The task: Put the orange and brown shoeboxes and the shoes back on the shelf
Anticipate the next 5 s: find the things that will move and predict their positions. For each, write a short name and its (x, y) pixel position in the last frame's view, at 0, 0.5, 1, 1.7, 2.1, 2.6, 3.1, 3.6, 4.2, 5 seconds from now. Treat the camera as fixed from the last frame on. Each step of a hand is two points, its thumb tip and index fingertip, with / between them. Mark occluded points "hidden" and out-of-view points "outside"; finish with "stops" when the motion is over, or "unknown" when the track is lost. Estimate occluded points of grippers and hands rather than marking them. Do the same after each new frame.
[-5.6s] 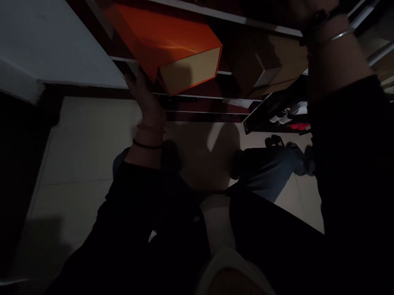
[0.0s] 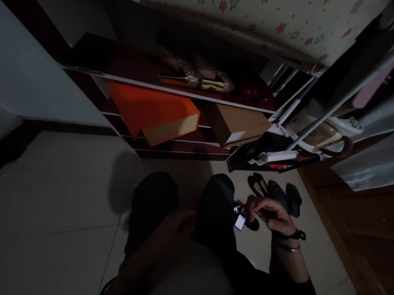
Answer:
gold glitter high heel: (215, 77) (215, 77) (215, 77) (215, 77) (216, 81) (206, 75) stops
left hand: (193, 222)/(198, 217) (201, 181)/(200, 178) unknown
right hand: (269, 223)/(255, 208) (231, 190)/(227, 185) (225, 183)/(223, 179) (221, 159)/(216, 158) (181, 81)/(185, 65) (201, 83)/(211, 77) (223, 86)/(226, 69) (237, 97)/(240, 82) (258, 99)/(265, 89) (262, 104)/(271, 91)

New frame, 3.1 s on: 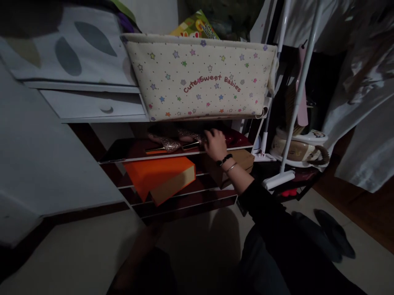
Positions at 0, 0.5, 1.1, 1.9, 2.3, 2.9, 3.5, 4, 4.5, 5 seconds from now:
left hand: (167, 223)/(164, 225) (163, 227)/(164, 226) (160, 226)/(161, 226) (160, 226)/(161, 226) (158, 227)/(159, 226) (171, 226)/(172, 222) (201, 217)/(194, 232) (157, 194)/(173, 227) (155, 200)/(177, 227) (192, 209)/(189, 227)
right hand: (207, 142)/(206, 132) (220, 144)/(219, 134) (237, 140)/(240, 132) (241, 143)/(244, 132) (261, 178)/(259, 173) (226, 219)/(224, 216) (210, 213)/(218, 226) (246, 183)/(237, 211) (247, 181)/(238, 213) (222, 203)/(219, 209)

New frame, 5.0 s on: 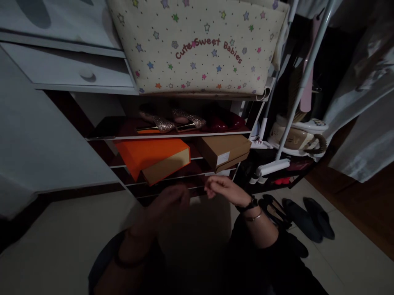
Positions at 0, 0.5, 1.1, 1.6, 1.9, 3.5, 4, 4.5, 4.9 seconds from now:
brown UGG shoebox: (223, 152) (224, 152) (228, 159) (231, 170) (233, 177) (218, 151) stops
left hand: (183, 189)/(180, 207) (158, 212)/(158, 213) (153, 213)/(152, 219) (157, 213)/(157, 215) (157, 213)/(157, 215) unknown
right hand: (213, 185)/(211, 192) (226, 168)/(224, 153) (227, 186)/(222, 178) unknown

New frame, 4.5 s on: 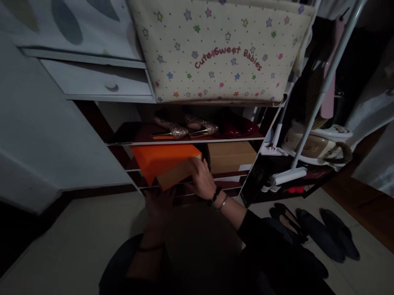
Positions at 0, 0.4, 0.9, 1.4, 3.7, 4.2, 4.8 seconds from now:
orange shoebox: (167, 165) (167, 163) (170, 183) (177, 179) (175, 162) (177, 161) (178, 160)
left hand: (146, 188)/(159, 183) (152, 174)/(160, 170) unknown
right hand: (186, 182)/(185, 161) (168, 182)/(153, 175) (177, 227)/(170, 211) (199, 225)/(223, 188) (197, 160)/(201, 160) (200, 160)/(202, 160) (199, 185)/(203, 171)

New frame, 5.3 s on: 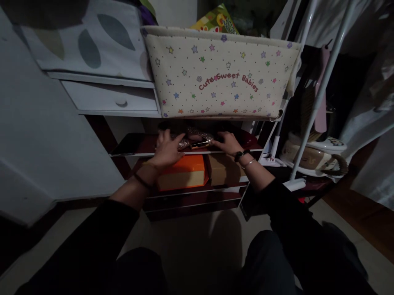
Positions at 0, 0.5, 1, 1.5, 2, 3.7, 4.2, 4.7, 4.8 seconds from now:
gold glitter high heel: (179, 141) (176, 135) (153, 133) (170, 134) stops
gold glitter high heel: (201, 138) (201, 138) (185, 134) (192, 133) stops
dark red high heel: (228, 134) (228, 134) (228, 134) (228, 134) (228, 134) (227, 137) (216, 132) stops
dark red high heel: (247, 140) (247, 140) (247, 140) (247, 140) (247, 140) (245, 133) (232, 132) stops
left hand: (184, 153)/(184, 135) (179, 140)/(179, 134) (157, 131)/(152, 120) (173, 132)/(170, 119) (177, 145)/(166, 127) (223, 144)/(225, 133) (218, 136)/(212, 124) (220, 139)/(213, 125) (220, 141)/(212, 126)
right hand: (211, 143)/(215, 136) (199, 141)/(208, 135) (180, 138)/(186, 125) (183, 138)/(190, 128) (187, 145)/(195, 131) (239, 137)/(245, 127) (223, 139)/(230, 125) stops

